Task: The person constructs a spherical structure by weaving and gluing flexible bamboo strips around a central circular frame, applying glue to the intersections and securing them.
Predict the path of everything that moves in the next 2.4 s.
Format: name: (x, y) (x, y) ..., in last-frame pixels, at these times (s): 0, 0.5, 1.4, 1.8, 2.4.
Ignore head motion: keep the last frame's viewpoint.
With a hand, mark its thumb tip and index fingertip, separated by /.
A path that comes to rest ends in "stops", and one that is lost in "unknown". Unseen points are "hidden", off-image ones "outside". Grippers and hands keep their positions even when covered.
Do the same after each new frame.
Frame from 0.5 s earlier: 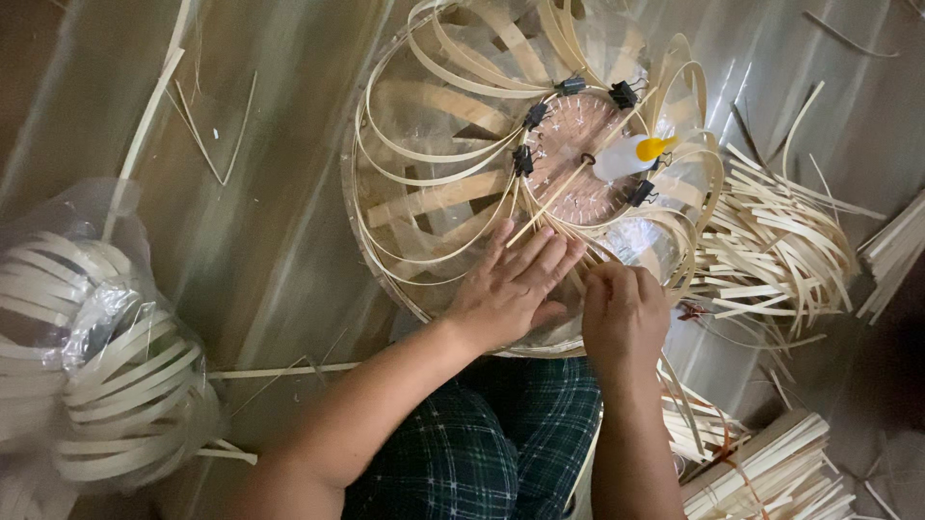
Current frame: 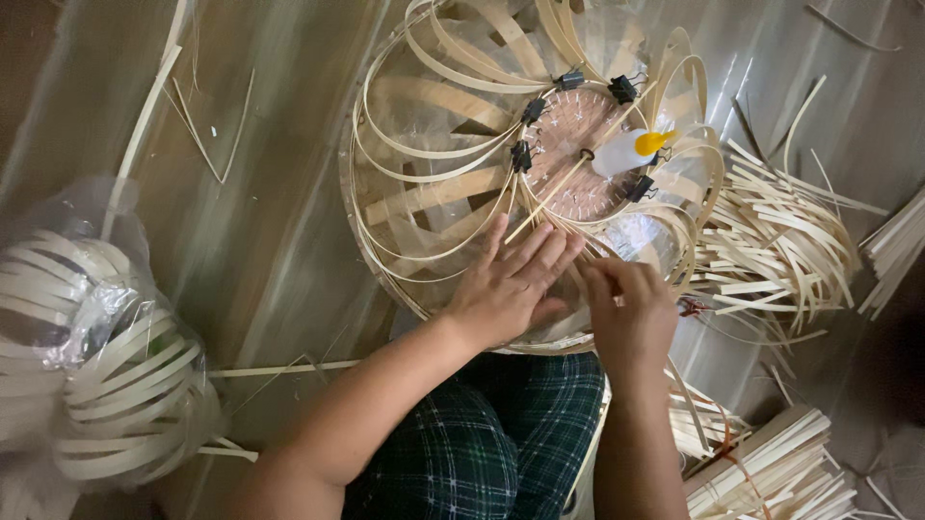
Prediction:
white glue bottle with yellow nozzle: (626, 152) (643, 148) (602, 252) (594, 245) (602, 235)
right hand: (596, 267)/(602, 262) (623, 164)/(668, 130) (584, 260)/(622, 234) (574, 248)/(613, 227) (578, 230)/(619, 208)

